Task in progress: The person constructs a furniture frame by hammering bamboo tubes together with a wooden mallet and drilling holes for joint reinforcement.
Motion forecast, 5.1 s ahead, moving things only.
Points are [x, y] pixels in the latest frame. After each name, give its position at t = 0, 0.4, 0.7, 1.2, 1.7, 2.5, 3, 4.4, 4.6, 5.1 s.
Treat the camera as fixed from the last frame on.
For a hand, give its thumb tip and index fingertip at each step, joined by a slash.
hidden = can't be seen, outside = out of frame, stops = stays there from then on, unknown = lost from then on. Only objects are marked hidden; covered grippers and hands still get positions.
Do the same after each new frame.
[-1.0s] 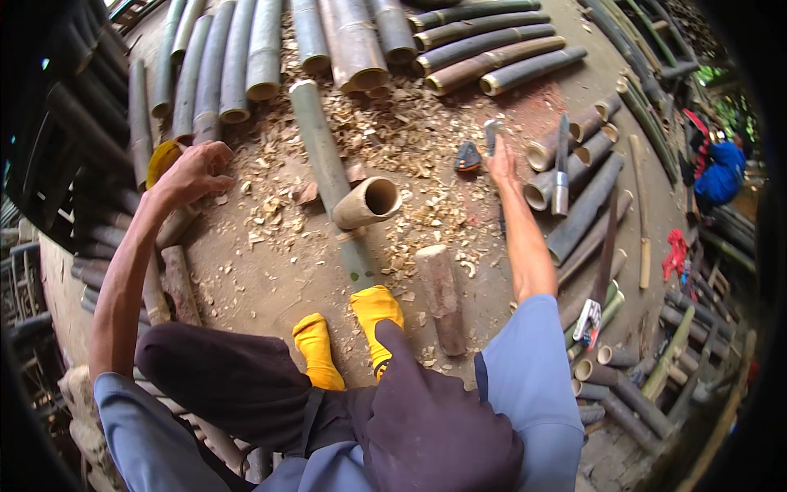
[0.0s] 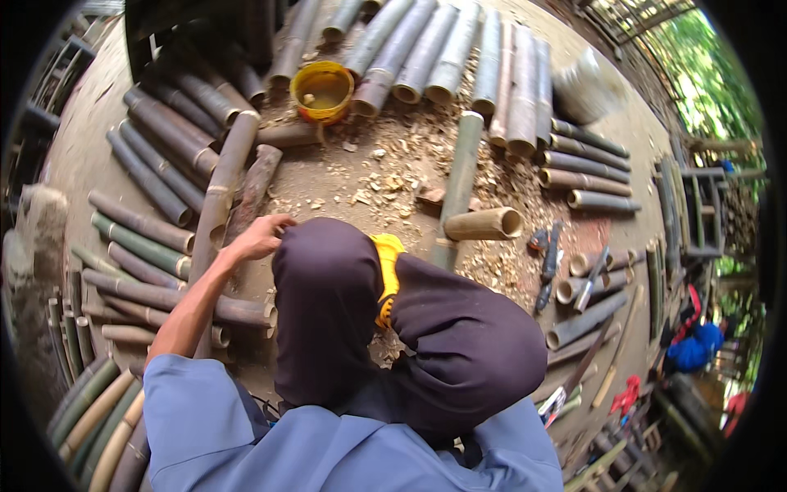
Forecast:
green bamboo tube with short crosspiece: [453, 215] [468, 215] [540, 175] [388, 69] [405, 72] [444, 233] [456, 219] [483, 237] [478, 234] [469, 228]
long brown bamboo tube with holes: [215, 215] [215, 215] [210, 238] [214, 226] [213, 221] [205, 233] [218, 194] [599, 212] [620, 297] [573, 309]
left hand: [294, 243]/[297, 228] [249, 215]/[241, 198] [228, 239]/[204, 216] [219, 240]/[203, 223] [221, 233]/[200, 215] [212, 255]/[204, 225] [230, 211]/[230, 178] [512, 235]/[507, 187] [505, 241]/[510, 204] [496, 244]/[509, 210]
right hand: [429, 286]/[441, 275] [458, 297]/[471, 276] [482, 245]/[511, 213] [401, 111]/[417, 81] [403, 110]/[431, 75] [441, 280]/[441, 263] [441, 272]/[452, 255] [575, 313]/[610, 291] [628, 327]/[640, 291] [571, 336]/[589, 292]

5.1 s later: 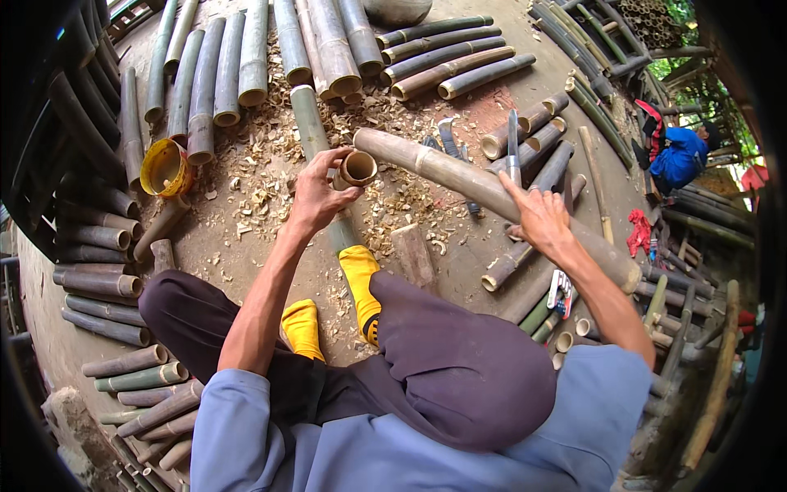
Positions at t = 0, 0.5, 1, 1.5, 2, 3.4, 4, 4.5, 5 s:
long brown bamboo tube with holes: [498, 197] [417, 142] [371, 154] [366, 150] [366, 160] [376, 176] [378, 156] [381, 159] [377, 163]
wooden log mallet: [413, 256] [413, 256] [413, 256] hidden hidden hidden [482, 101] [372, 138] [368, 136]
left hand: [359, 188]/[350, 149] [364, 186]/[349, 152] [364, 187]/[345, 152] [401, 213]/[406, 205] [396, 212]/[405, 213] [358, 125]/[317, 125] [423, 231]/[404, 205] stops
right hand: [517, 224]/[503, 169] [429, 252]/[464, 185] [398, 250]/[416, 179] [414, 210]/[438, 140] [328, 108]/[385, 64] [436, 300]/[440, 287] [450, 165]/[479, 110] [421, 165]/[409, 105] [417, 169]/[396, 105]

